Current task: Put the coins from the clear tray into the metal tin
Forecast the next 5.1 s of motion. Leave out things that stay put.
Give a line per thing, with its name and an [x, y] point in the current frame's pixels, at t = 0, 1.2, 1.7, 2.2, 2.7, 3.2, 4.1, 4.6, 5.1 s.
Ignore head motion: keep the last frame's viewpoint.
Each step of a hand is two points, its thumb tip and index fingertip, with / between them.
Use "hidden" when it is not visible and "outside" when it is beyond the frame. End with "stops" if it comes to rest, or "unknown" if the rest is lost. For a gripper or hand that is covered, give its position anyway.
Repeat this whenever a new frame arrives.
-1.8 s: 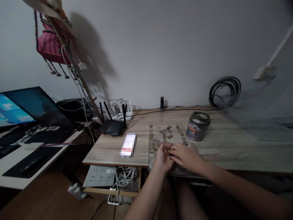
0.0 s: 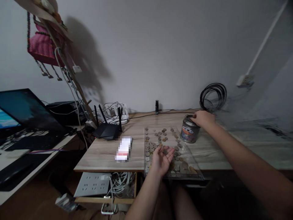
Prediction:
left hand: [161, 146]/[167, 148] [181, 167]/[184, 169] [181, 173]/[187, 172] [167, 157]/[172, 157] [157, 162]/[159, 159] [155, 173]/[160, 169] [159, 148]/[158, 148] [155, 146]/[154, 148] [157, 147]/[156, 148]
right hand: [188, 117]/[192, 119] [161, 130]/[160, 130] [154, 147]/[150, 147] [164, 148]/[162, 144] [168, 170]/[162, 161] [170, 173]/[164, 173] [157, 145]/[156, 144] [188, 173]/[177, 164] [191, 171]/[184, 168]

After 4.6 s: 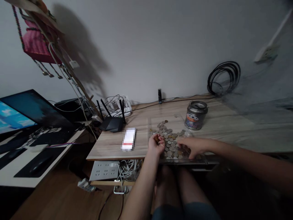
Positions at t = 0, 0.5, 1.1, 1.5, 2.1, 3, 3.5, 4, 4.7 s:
handful of mixed coins: [158, 141] [159, 142] [158, 142] [159, 142] [160, 143] [163, 143] [164, 143] [166, 144] [168, 142]
left hand: [158, 135]/[157, 136] [160, 136]/[159, 137] [159, 136]/[159, 136] [160, 136]/[159, 137] [160, 136]/[159, 138] [161, 137]/[165, 136] [166, 139]/[169, 138] [167, 137]/[170, 138] [174, 137]/[176, 141]
right hand: [192, 159]/[180, 150] [195, 156]/[188, 154] [196, 154]/[194, 156] [197, 157]/[197, 158] [188, 156]/[184, 152] [169, 141]/[170, 143] [198, 102]/[198, 102] [171, 123]/[171, 121] [193, 105]/[195, 108]

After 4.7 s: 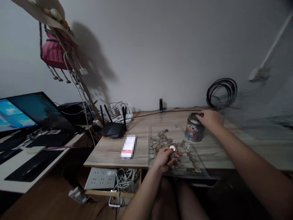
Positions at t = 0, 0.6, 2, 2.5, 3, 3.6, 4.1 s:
left hand: [175, 148]/[177, 152] [172, 148]/[174, 151] [172, 146]/[169, 150] [171, 149]/[172, 148] [173, 149]/[173, 147] [173, 148]/[174, 150] [170, 151]/[173, 149]
right hand: [193, 117]/[195, 120] [176, 138]/[178, 142] unknown

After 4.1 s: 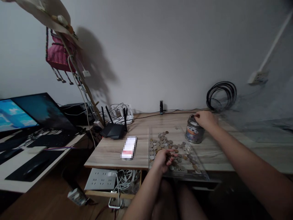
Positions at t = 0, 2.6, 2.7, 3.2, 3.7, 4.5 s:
handful of mixed coins: [168, 156] [168, 130] stops
left hand: [170, 152]/[173, 150] [171, 125]/[175, 126] [170, 125]/[174, 126] [169, 123]/[176, 127] [164, 122]/[170, 126] [167, 123]/[173, 125]
right hand: [195, 117]/[193, 118] [192, 114]/[190, 116] [180, 119]/[178, 121] [194, 116]/[193, 117] [168, 128]/[168, 132] unknown

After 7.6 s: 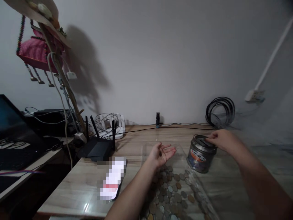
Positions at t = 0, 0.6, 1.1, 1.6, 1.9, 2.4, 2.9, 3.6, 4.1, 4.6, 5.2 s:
left hand: [162, 143]/[171, 145] [154, 139]/[166, 140] [159, 138]/[169, 139] [161, 162]/[162, 157] [160, 173]/[163, 177] [156, 187]/[159, 182] outside outside outside [180, 192]/[182, 193] [158, 178]/[159, 186]
right hand: [204, 139]/[209, 143] [189, 138]/[189, 141] [194, 139]/[196, 145] [168, 150]/[168, 146] [161, 172]/[160, 172] outside/[160, 202] outside outside unknown

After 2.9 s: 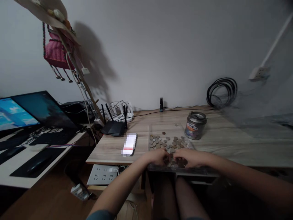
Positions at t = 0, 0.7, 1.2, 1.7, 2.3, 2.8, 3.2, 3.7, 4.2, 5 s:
handful of mixed coins: hidden hidden hidden hidden [163, 150] [163, 149] [165, 150] [155, 147] [151, 147] [146, 150]
left hand: [165, 168]/[170, 164] [163, 167]/[166, 167] [165, 166]/[171, 166] [175, 146]/[177, 147] [161, 141]/[161, 144] [164, 144]/[163, 144] [163, 144]/[165, 143] [154, 141]/[154, 142] [150, 143]/[150, 142] [145, 143]/[145, 146]
right hand: [187, 167]/[177, 164] [198, 165]/[194, 168] unknown

